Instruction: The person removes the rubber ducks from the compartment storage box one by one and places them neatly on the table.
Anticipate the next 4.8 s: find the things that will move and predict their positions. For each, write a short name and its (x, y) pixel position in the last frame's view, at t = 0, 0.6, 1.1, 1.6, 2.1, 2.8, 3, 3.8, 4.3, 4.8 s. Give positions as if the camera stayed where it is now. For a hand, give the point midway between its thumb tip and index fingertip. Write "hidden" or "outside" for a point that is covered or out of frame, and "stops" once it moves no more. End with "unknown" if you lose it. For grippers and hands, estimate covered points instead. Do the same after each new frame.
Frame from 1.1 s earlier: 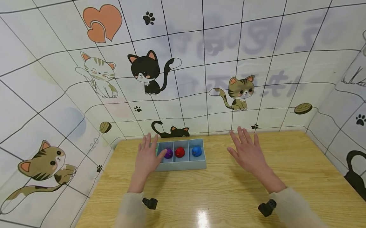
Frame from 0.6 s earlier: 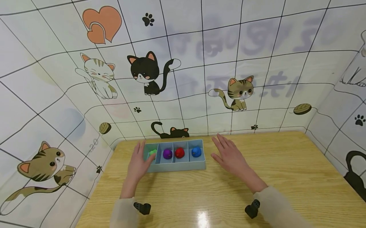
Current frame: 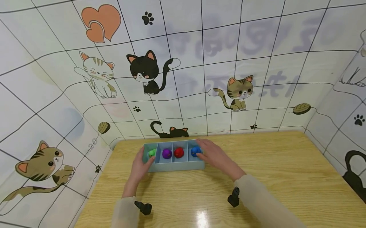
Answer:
blue rubber duck: (196, 151) (196, 151) (195, 151) (194, 152) (195, 153) (193, 154) (194, 155) (201, 143) (213, 146) (216, 155)
right hand: (198, 148) (197, 150) (195, 150) (196, 150) (196, 153) (194, 154) (195, 153) (204, 142) (215, 145) (218, 153)

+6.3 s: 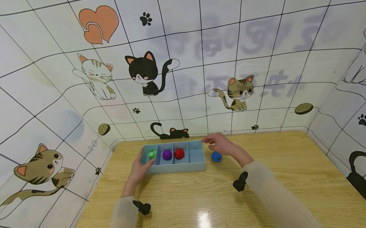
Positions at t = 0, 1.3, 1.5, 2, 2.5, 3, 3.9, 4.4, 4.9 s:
red rubber duck: (180, 154) (180, 154) (179, 154) (178, 154) (178, 155) (178, 156) (182, 146) (188, 144) (201, 141)
right hand: (207, 145) (178, 149) (179, 150) (179, 152) (179, 154) (179, 154) (182, 145) (189, 142) (203, 140)

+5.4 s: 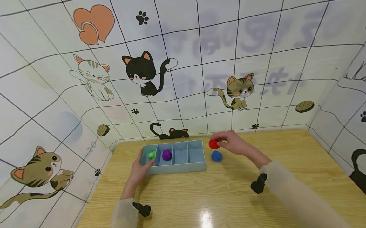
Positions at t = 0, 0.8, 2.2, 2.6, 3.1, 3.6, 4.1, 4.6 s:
red rubber duck: (214, 144) (228, 154) stops
right hand: (217, 142) (230, 153) (233, 151) (221, 146) (195, 145) (177, 146) (166, 149) (165, 151)

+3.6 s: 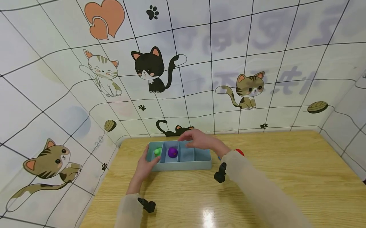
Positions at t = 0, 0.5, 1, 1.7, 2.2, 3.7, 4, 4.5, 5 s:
purple rubber duck: (173, 152) (173, 152) (173, 152) (172, 152) (171, 153) (168, 151) (172, 148) (190, 143) (220, 139)
right hand: (184, 144) (172, 146) (171, 149) (172, 151) (173, 153) (169, 150) (173, 147) (192, 142) (223, 139)

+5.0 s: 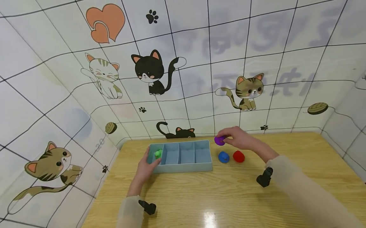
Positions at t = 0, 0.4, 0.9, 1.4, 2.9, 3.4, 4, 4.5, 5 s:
purple rubber duck: (220, 140) (239, 141) (252, 147) (255, 154) stops
right hand: (223, 140) (243, 141) (255, 147) (258, 154) (252, 150) (233, 147) (201, 148) (181, 150) (167, 150)

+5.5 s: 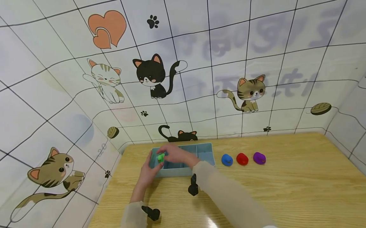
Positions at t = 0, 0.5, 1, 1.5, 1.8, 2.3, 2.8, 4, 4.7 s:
right hand: (162, 156) (161, 155) (158, 155) (159, 156) (159, 156) (159, 157) (159, 159) (158, 155) (163, 148)

